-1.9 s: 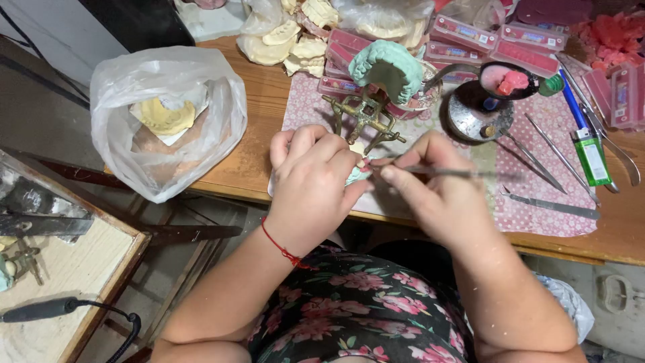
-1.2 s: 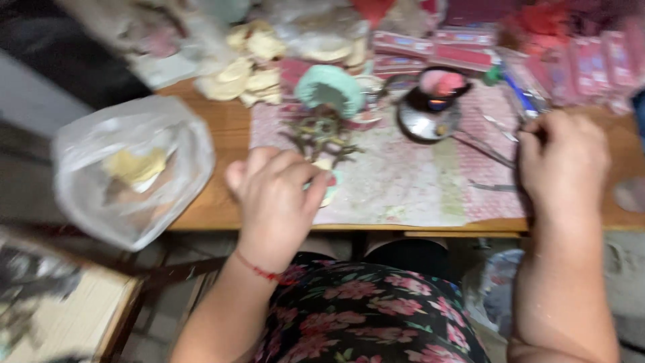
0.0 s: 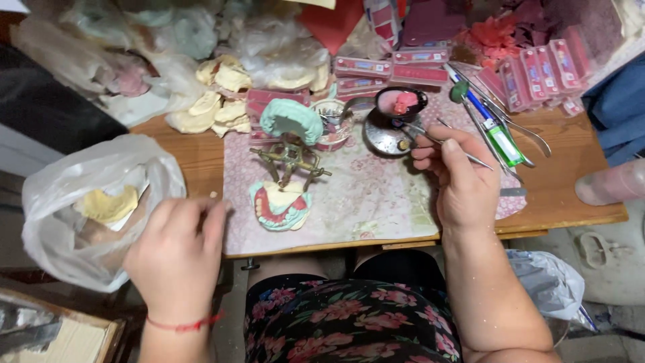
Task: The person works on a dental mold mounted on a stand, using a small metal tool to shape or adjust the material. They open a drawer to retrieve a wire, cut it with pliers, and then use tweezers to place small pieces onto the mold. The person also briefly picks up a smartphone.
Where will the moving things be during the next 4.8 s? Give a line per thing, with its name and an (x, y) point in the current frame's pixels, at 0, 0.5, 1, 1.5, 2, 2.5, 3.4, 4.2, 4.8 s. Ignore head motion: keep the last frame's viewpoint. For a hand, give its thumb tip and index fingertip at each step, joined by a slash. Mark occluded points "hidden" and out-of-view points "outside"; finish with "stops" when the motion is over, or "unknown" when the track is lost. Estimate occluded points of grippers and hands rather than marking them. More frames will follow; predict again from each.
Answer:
slim metal carving tool: (451, 148) (451, 146) (373, 220) (358, 226) (355, 227) (350, 228) (344, 228) (318, 225) (317, 222)
left hand: (224, 199)/(211, 207) (307, 233)/(265, 183) (306, 218)/(282, 199) (302, 211)/(294, 206) (302, 212)/(292, 208) (302, 212)/(291, 209) (299, 217)/(286, 210) stops
right hand: (446, 142)/(433, 131) (442, 140)/(437, 129) (355, 215)/(350, 205) (341, 220)/(335, 221) (330, 216)/(324, 224) (324, 218)/(319, 225) (330, 223)/(319, 220) (319, 245)/(310, 231) (314, 240)/(308, 232)

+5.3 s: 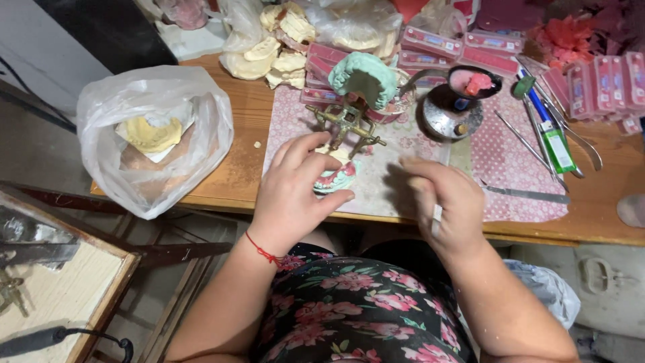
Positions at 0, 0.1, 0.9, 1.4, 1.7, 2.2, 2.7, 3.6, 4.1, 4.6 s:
slim metal carving tool: (435, 214) (402, 198) (558, 66) (620, 76) (550, 149) (504, 146) stops
left hand: (351, 193)/(337, 170) (348, 192)/(337, 160) (354, 188)/(319, 144) (351, 189)/(318, 146) (322, 215)/(299, 195) (274, 236)/(260, 255) (287, 235)/(282, 223) (285, 219)/(265, 190) (318, 190)/(262, 121) (320, 192)/(266, 133)
right hand: (416, 180)/(405, 169) (378, 171)/(383, 166) (504, 74)/(545, 86) (574, 118)/(600, 52) (529, 152)/(532, 145) (507, 166)/(516, 165) (541, 220)/(532, 213) (344, 161)/(337, 147) (341, 161)/(341, 150) (426, 167)/(404, 154)

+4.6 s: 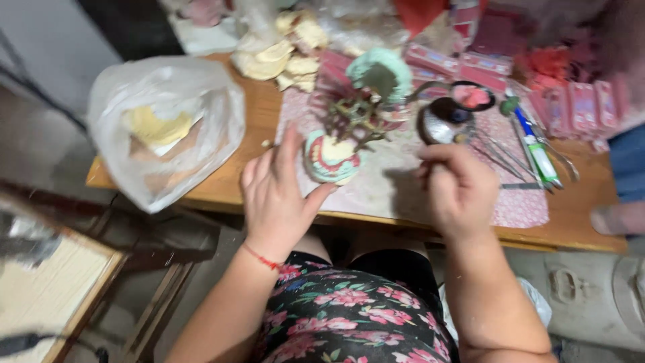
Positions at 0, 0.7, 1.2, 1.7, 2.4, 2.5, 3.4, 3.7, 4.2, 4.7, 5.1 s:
wooden drawer of hand tools: (519, 245) (519, 245) (503, 250) (539, 339) (498, 354) stops
wooden drawer of wires and small supplies: hidden hidden (271, 218) (267, 214) (272, 287) (275, 295) stops
red-handled cutting pliers: hidden hidden hidden (494, 282) (470, 284) (472, 283) (519, 289) (484, 290) (406, 251) (427, 258) (429, 254)
coil of steel wire: hidden hidden hidden hidden (279, 292) (279, 292) (256, 329) outside (310, 331) (339, 308) (353, 327)
left hand: (334, 191)/(290, 129) (340, 187)/(295, 140) (289, 247)/(281, 221) (294, 240)/(288, 230) outside outside/(270, 357) (150, 362)/(191, 312) (157, 349)/(184, 333) outside outside outside
right hand: (439, 169)/(419, 156) (518, 81)/(522, 80) (501, 263)/(493, 246) outside/(496, 360) (479, 295)/(481, 283) (487, 291)/(490, 281) (510, 292)/(518, 285) (468, 308)/(463, 283) (393, 275)/(389, 244) (388, 272)/(396, 264) (407, 258)/(412, 254)

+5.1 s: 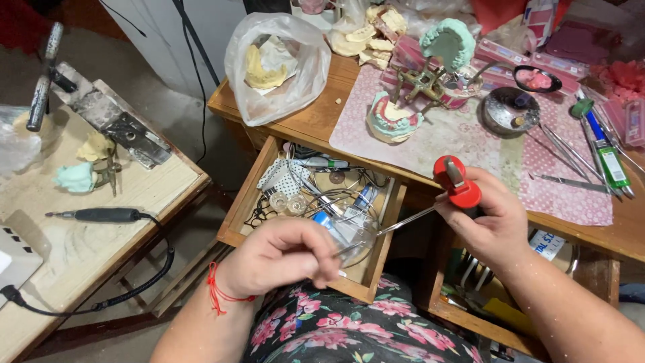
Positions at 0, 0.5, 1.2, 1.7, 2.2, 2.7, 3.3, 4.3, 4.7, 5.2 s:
red-handled cutting pliers: (459, 188) (478, 172) (395, 228) (395, 226) (394, 225) (396, 228) (390, 239) (390, 244) (487, 252) (533, 250)
coil of steel wire: (378, 230) (368, 212) (325, 216) (332, 208) (333, 203) (333, 207) (314, 201) stops
left hand: (324, 265)/(333, 271) (303, 206)/(313, 204) (353, 234)/(367, 204) (355, 234)/(374, 207) (355, 233)/(373, 206) (354, 235)/(374, 210) (365, 231)/(362, 236) (363, 238)/(360, 242) (337, 268)/(330, 271) unknown
right hand: (438, 201)/(444, 197) (454, 190)/(457, 174) (414, 255)/(390, 241) (412, 251)/(396, 248) (413, 247)/(396, 245) (417, 244)/(405, 234) (408, 249)/(392, 223) (397, 252)/(405, 231) (512, 290)/(510, 258) (517, 356)/(538, 275)

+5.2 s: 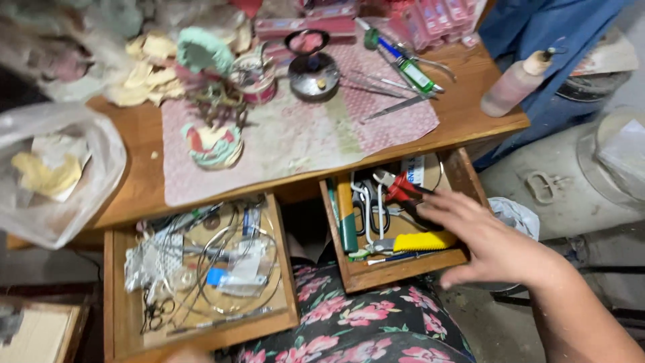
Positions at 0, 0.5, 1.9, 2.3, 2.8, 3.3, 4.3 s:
wooden drawer of hand tools: (401, 220) (371, 180) (371, 171) stops
wooden drawer of wires and small supplies: (200, 277) (199, 250) (208, 224) stops
dark metal bending pliers: hidden hidden (281, 230) (225, 235) (238, 230) (256, 225) (283, 178)
round metal alcohol burner: (313, 78) (313, 78) (313, 78) (313, 78) (324, 95) (318, 100) (318, 100)
right hand: (440, 288)/(419, 210) (412, 167)/(430, 169) (301, 259)/(282, 243) (324, 107)/(349, 74) (321, 125)/(340, 75) (286, 258)/(280, 234) (263, 211)/(268, 204)

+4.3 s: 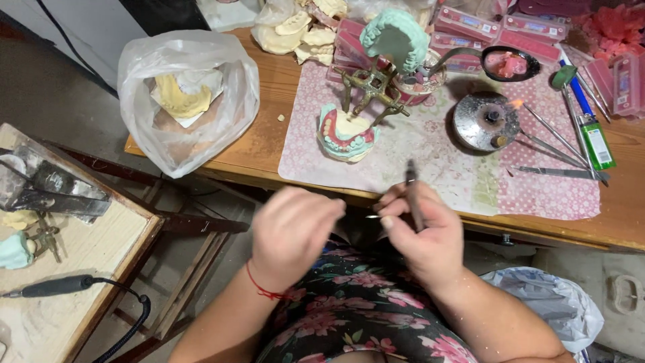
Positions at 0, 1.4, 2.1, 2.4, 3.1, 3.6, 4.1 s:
short piece of wire: (373, 216) (349, 216) (361, 226) (366, 236) (364, 236) (361, 233) (354, 234)
dark metal bending pliers: (414, 197) (373, 229) (381, 238) (382, 241) (378, 244) (375, 240) (372, 242)
left hand: (333, 211)/(345, 207) (345, 221)/(339, 218) (360, 232)/(357, 221) (362, 239)/(359, 234) (362, 240)/(357, 238) (359, 235)/(353, 236) (351, 239)/(347, 239)
right hand: (378, 221)/(383, 214) (371, 236)/(355, 235) (374, 240)/(363, 255) (360, 242)/(363, 259) (362, 235)/(366, 250) (363, 232)/(362, 243) (360, 234)/(360, 250)

